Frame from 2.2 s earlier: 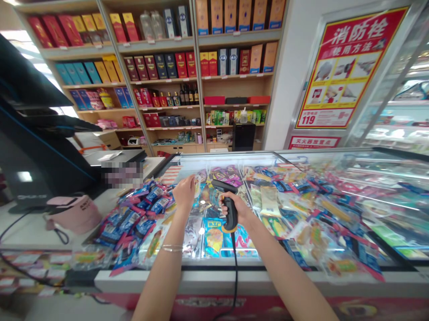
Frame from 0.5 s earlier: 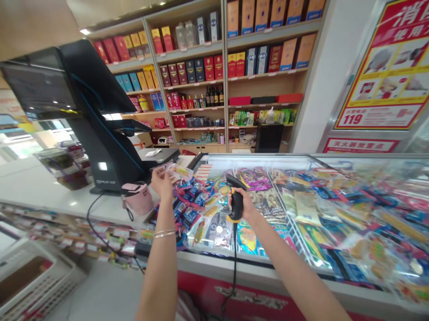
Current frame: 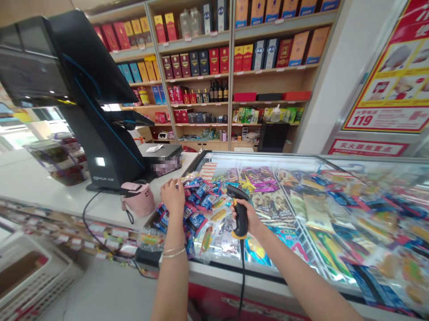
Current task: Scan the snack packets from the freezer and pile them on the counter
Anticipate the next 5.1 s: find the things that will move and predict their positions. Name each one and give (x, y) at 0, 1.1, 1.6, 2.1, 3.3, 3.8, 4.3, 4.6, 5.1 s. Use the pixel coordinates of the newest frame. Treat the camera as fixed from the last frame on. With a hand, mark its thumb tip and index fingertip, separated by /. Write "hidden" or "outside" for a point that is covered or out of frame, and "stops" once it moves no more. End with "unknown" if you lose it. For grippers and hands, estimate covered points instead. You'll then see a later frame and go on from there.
black and yellow barcode scanner: (241, 210) (242, 210) (243, 210) (303, 210) outside outside (415, 207) (329, 195) (286, 200)
clear packet with long yellow snack: hidden hidden hidden hidden (367, 226) (362, 223) (284, 188) (250, 173) (245, 179)
left hand: (178, 180)/(178, 179) (179, 182)/(178, 181) (178, 181)/(178, 181) (218, 174)/(217, 171) (368, 234)/(369, 224) (358, 226)/(353, 220) unknown
right hand: (235, 200)/(235, 204) (237, 200)/(236, 203) (237, 201)/(237, 203) (294, 198)/(294, 198) outside outside (397, 192)/(399, 193) (319, 184)/(319, 185) (278, 191)/(278, 192)

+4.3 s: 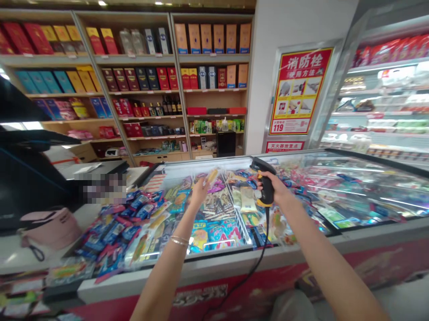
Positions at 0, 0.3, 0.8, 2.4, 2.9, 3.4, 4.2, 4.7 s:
black and yellow barcode scanner: (265, 181) (230, 184) (210, 194) (208, 198) (195, 192) (165, 210) stops
clear packet with long yellow snack: (212, 186) (185, 178) (183, 185) (174, 192) (144, 187) (102, 218) (99, 223) (99, 225)
right hand: (259, 174)/(259, 175) (224, 177)/(224, 178) (204, 188)/(205, 189) (201, 193)/(202, 195) (189, 186)/(189, 187) (161, 203)/(162, 204) (164, 204)/(165, 207) (164, 204)/(165, 206)

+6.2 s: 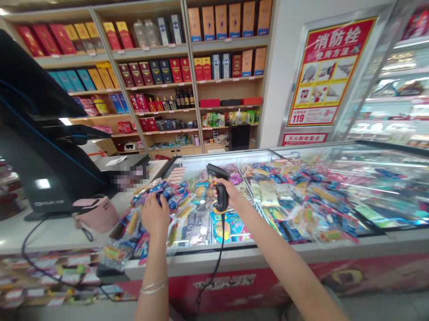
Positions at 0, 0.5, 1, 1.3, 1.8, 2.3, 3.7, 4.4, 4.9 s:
black and yellow barcode scanner: (221, 188) (297, 177) (319, 181) (318, 183) (320, 183) (324, 175) (237, 195) stops
blue and pink snack packet: hidden hidden (278, 167) (278, 167) (276, 167) (277, 161) (208, 175) (209, 175) (212, 173)
left hand: (162, 196)/(155, 192) (242, 173)/(236, 167) (276, 169)/(273, 163) (279, 180)/(274, 169) (278, 185)/(274, 172) (271, 167)/(265, 158) (209, 179)/(203, 180) (210, 180)/(204, 178) (213, 176)/(206, 173)
right hand: (214, 180)/(215, 182) (291, 168)/(290, 170) (315, 173)/(314, 176) (314, 174)/(313, 176) (314, 174)/(316, 178) (321, 166)/(317, 167) (229, 188)/(231, 192) stops

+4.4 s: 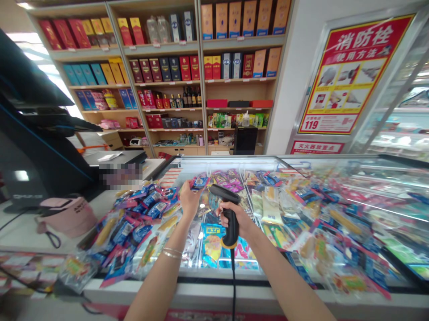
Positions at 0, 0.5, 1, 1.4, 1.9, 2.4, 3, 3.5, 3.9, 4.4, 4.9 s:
black and yellow barcode scanner: (229, 213) (229, 214) (228, 215) (229, 215) (228, 214) (228, 215) (227, 215) (227, 215) (227, 215) (227, 215) (235, 204)
blue and pink snack packet: (200, 183) (203, 180) (206, 182) (205, 183) (205, 183) (202, 184) (199, 187) (201, 191) (202, 185) (203, 190) (217, 194)
left hand: (202, 188)/(195, 184) (205, 184)/(199, 179) (209, 185)/(206, 179) (209, 186)/(208, 178) (208, 186)/(205, 177) (197, 178)/(201, 179) (198, 178)/(203, 181) (205, 184)/(203, 184) (199, 181)/(201, 183) (202, 185)/(204, 186) (216, 190)/(214, 195)
right hand: (221, 205)/(221, 209) (220, 205)/(220, 209) (219, 205)/(220, 210) (219, 206)/(220, 211) (218, 207)/(220, 209) (218, 208)/(219, 209) (217, 208)/(218, 211) (217, 208)/(216, 209) (217, 209)/(218, 211) (217, 208)/(218, 210) (226, 193)/(233, 196)

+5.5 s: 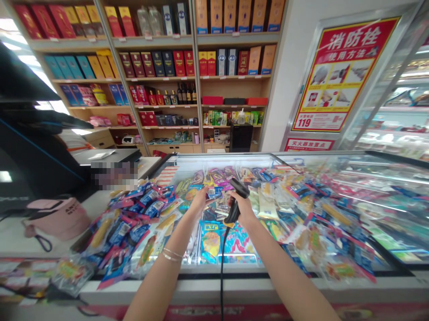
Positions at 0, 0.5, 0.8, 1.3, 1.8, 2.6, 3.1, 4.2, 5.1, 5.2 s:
black and yellow barcode scanner: (236, 200) (224, 212) (224, 213) (225, 209) (179, 207) (175, 218) (178, 218) (188, 208) (325, 205) (342, 205)
blue and pink snack packet: (215, 192) (196, 186) (195, 185) (193, 182) (107, 179) (121, 192) (121, 192) hidden hidden hidden
left hand: (208, 185)/(213, 187) (189, 183)/(193, 182) unknown
right hand: (227, 191)/(232, 195) (212, 207)/(216, 211) (211, 210)/(216, 214) (213, 201)/(215, 204) (172, 196)/(176, 200) (170, 208)/(168, 212) (172, 206)/(173, 211) (180, 198)/(182, 199) unknown

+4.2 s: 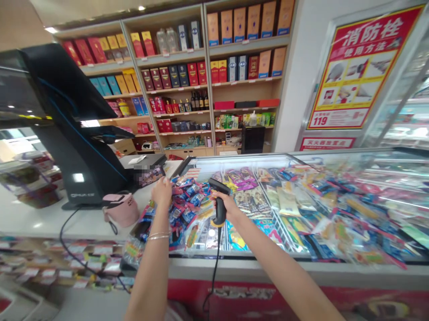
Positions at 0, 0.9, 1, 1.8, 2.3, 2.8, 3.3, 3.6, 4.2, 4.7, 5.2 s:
black and yellow barcode scanner: (220, 202) (351, 198) (369, 197) (361, 204) (370, 202) (317, 189) (256, 195) (256, 195) (258, 196) (255, 195) (228, 196)
clear packet with yellow snack: hidden hidden hidden (292, 191) (289, 184) (247, 171) (220, 174) (220, 177) (220, 177) (219, 174) (171, 194)
left hand: (167, 178)/(165, 177) (283, 179)/(280, 172) (291, 184)/(292, 177) (293, 196)/(285, 189) (282, 189)/(282, 189) (243, 177)/(244, 175) (217, 183)/(218, 179) (216, 183)/(218, 179) (216, 184)/(217, 180) (215, 182)/(216, 179) (171, 200)/(170, 197)

